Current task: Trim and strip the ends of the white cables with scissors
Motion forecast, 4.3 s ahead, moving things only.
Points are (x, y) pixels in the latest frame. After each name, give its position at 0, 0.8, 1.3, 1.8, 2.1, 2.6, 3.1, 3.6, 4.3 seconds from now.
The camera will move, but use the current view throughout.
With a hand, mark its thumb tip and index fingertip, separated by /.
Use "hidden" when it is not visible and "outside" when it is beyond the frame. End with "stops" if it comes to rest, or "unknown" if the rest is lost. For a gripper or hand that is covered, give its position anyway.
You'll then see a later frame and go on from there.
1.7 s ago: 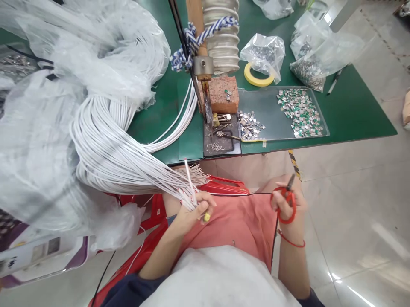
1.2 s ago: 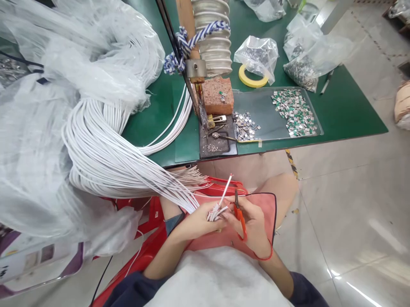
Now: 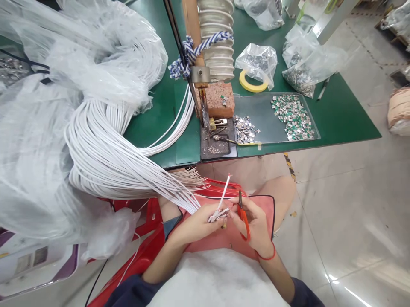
red-handled scissors: (243, 215) (235, 221) (234, 220) (236, 220) (236, 219) (246, 208) (245, 211) (241, 215) (267, 200)
left hand: (229, 219)/(229, 222) (223, 202)/(221, 205) (222, 205)/(220, 210) (223, 205)/(221, 209) (223, 204)/(220, 208) (222, 197)/(224, 199) (223, 199)/(226, 203) (229, 205)/(231, 214) (184, 206)/(189, 210)
right hand: (230, 213)/(228, 202) (224, 217)/(222, 209) (221, 217)/(219, 212) (220, 219)/(221, 210) (221, 217)/(219, 211) (237, 202)/(234, 202) (235, 207)/(234, 200) (232, 207)/(232, 198) (259, 193)/(263, 188)

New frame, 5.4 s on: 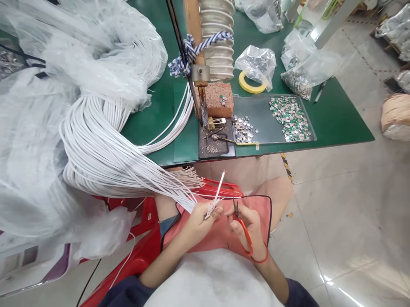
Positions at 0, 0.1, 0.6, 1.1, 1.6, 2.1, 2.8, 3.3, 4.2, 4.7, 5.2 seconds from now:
red-handled scissors: (241, 224) (239, 226) (249, 217) (226, 225) (222, 224) (231, 222) (225, 225) (224, 225) (228, 222) (232, 215) (233, 209)
left hand: (223, 206)/(212, 221) (224, 206)/(213, 221) (227, 213)/(219, 221) (198, 188)/(206, 198) (209, 193)/(215, 200) (204, 192)/(212, 198) (201, 189)/(208, 195) (202, 188)/(209, 196) (203, 187)/(208, 195) (197, 184)/(200, 195) (202, 186)/(204, 196)
right hand: (229, 222)/(227, 219) (229, 224)/(226, 223) (237, 210)/(235, 210) (213, 222)/(213, 218) (213, 216)/(209, 217) (219, 214)/(218, 218) (214, 225)/(214, 219) (213, 224)/(213, 220) (216, 219)/(216, 222) (223, 209)/(224, 217) (224, 206)/(226, 209)

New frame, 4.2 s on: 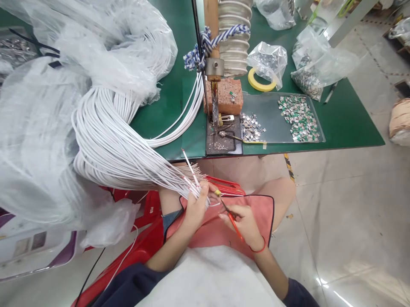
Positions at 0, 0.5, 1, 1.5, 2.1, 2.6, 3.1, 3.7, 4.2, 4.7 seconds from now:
red-handled scissors: (232, 219) (236, 212) (236, 206) (236, 207) (232, 215) (244, 201) (250, 200) (229, 219) (233, 222) (225, 227)
left hand: (209, 183)/(213, 191) (203, 180)/(205, 190) (208, 182)/(209, 192) (208, 181)/(209, 192) (208, 182)/(209, 193) (152, 181)/(158, 199) (191, 185)/(195, 199) (206, 182)/(211, 195) (196, 181)/(199, 195) (200, 182)/(203, 196)
right hand: (220, 215)/(220, 218) (228, 206)/(228, 214) (227, 203)/(229, 206) (228, 202)/(231, 208) (222, 211)/(220, 210) (241, 190)/(243, 201) (246, 190)/(245, 193) (218, 212)/(217, 212) (222, 221)/(226, 224) (217, 232)/(223, 227)

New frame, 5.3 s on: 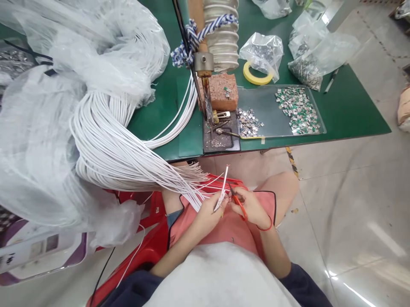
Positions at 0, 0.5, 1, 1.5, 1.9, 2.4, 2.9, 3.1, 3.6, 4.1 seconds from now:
red-handled scissors: (238, 202) (243, 202) (247, 203) (237, 209) (234, 213) (234, 212) (235, 212) (236, 211) (237, 211) (239, 211)
left hand: (228, 199)/(229, 202) (231, 205)/(233, 210) (225, 195)/(224, 201) (226, 195)/(225, 202) (225, 193)/(223, 202) (228, 197)/(227, 203) (225, 196)/(226, 203) (228, 197)/(227, 204) (228, 200)/(226, 208) (227, 200)/(227, 205)
right hand: (231, 206)/(231, 202) (231, 204)/(234, 200) (253, 199)/(241, 195) (234, 200)/(229, 206) (228, 207)/(224, 208) (226, 205)/(228, 212) (227, 204)/(228, 211) (228, 204)/(232, 212) (229, 204)/(230, 210) (229, 206)/(233, 213)

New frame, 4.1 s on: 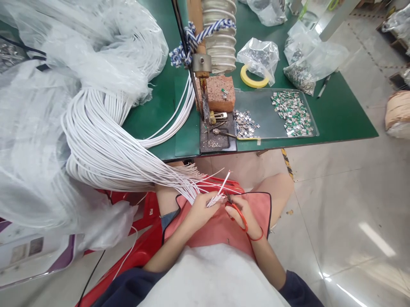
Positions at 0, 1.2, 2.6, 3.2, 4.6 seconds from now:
red-handled scissors: (235, 211) (240, 204) (235, 213) stops
right hand: (225, 206)/(228, 213) (231, 195)/(234, 205) (223, 208)/(222, 206) stops

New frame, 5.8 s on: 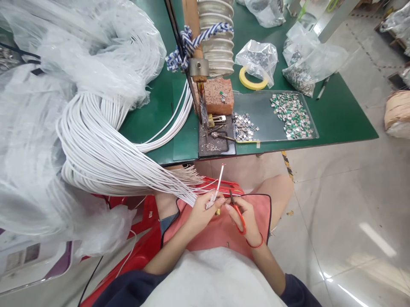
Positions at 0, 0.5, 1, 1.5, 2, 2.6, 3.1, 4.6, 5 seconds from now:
left hand: (224, 199)/(222, 205) (223, 198)/(222, 205) (223, 198)/(222, 207) (222, 197)/(222, 204) (225, 201)/(218, 209) (213, 189)/(216, 198) (215, 190)/(215, 204) (221, 194)/(221, 205) (227, 203)/(223, 214)
right hand: (225, 205)/(223, 206) (221, 211)/(219, 209) (220, 211)/(219, 215) (220, 209)/(222, 213) (227, 204)/(226, 207) unknown

